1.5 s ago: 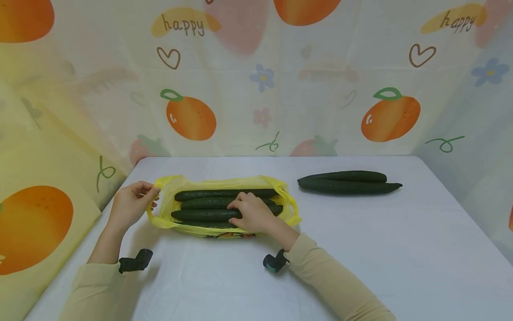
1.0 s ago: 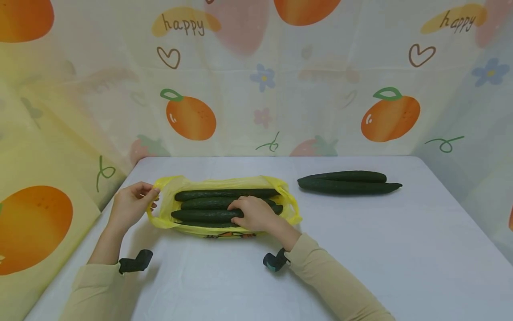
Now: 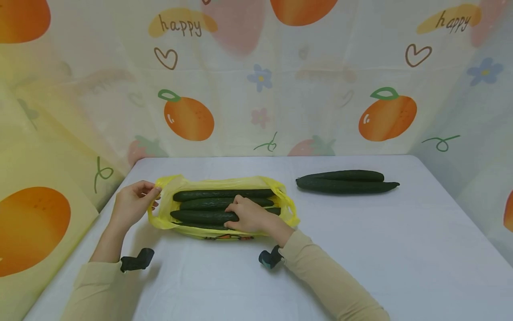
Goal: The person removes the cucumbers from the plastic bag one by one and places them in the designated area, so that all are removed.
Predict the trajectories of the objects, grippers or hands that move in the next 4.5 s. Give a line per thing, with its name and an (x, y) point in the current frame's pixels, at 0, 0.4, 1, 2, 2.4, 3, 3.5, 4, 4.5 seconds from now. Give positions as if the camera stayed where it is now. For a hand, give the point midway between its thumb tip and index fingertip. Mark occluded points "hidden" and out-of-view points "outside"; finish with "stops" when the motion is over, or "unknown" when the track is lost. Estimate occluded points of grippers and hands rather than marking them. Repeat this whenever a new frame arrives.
long dark green cucumber: (223, 217) (223, 217) (223, 216) (220, 213) (218, 207) (208, 206) (216, 206) (236, 199) (257, 190)
right hand: (221, 219) (220, 219) (219, 219) (220, 213) (218, 208) (211, 207) (219, 205) (239, 197) (259, 190)

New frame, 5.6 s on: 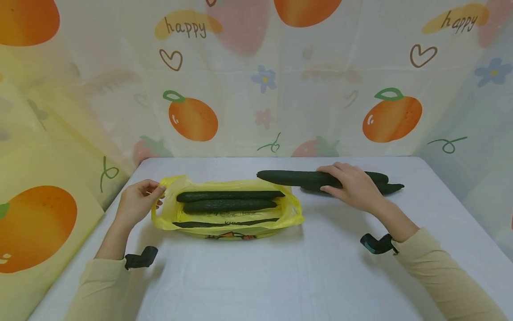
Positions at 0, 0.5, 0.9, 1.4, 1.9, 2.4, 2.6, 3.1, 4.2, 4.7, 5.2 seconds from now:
long dark green cucumber: (319, 180) (339, 180) (348, 187) (357, 198) stops
right hand: (315, 180) (333, 181) (341, 189) (348, 198) (350, 202) (350, 202) (351, 202) (353, 201) (349, 193) (338, 189) (324, 185)

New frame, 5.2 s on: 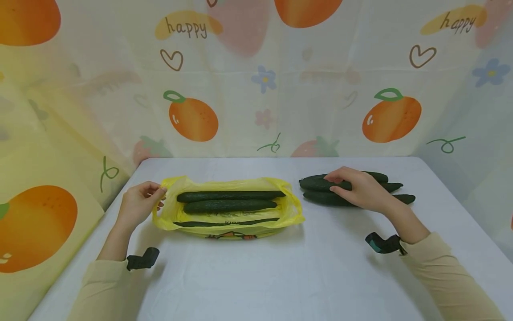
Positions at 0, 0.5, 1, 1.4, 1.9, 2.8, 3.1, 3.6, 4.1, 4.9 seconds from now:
right hand: (324, 185) (301, 180) (272, 180) (251, 183) (230, 192) (220, 199) (221, 200) (223, 204) (222, 209) (221, 211)

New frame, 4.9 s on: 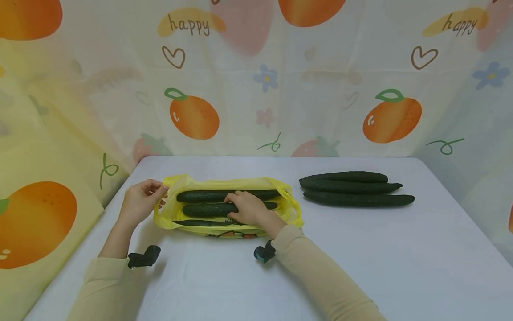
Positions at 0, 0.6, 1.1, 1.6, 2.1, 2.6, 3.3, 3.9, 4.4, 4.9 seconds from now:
shorter dark green cucumber: (228, 210) (227, 208) (227, 207) (226, 207) (226, 207) (237, 202) (265, 204) (292, 200) (318, 196) (343, 196)
right hand: (221, 209) (221, 207) (221, 206) (220, 206) (221, 207) (231, 203) (260, 204) (289, 201) (312, 197) (337, 197)

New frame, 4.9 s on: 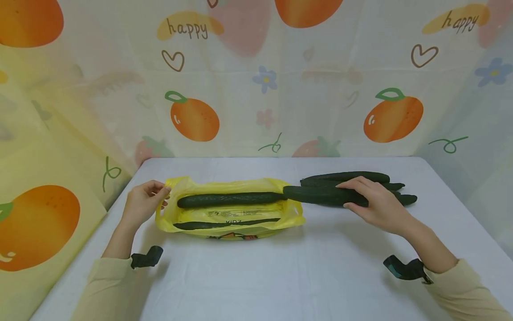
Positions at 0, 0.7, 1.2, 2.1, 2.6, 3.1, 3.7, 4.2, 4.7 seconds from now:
shorter dark green cucumber: (342, 196) (360, 207) (362, 209) (359, 211) stops
right hand: (337, 198) (354, 207) (354, 210) (352, 211) (351, 212) (353, 211) (353, 210) (351, 203) (344, 195)

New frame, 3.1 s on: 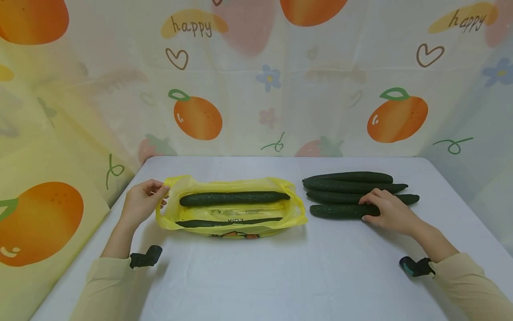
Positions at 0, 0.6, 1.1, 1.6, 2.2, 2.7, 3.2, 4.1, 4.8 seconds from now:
right hand: (356, 211) (356, 210) (354, 204) (347, 195) (326, 189) (306, 186) (280, 187) (242, 205) (231, 209)

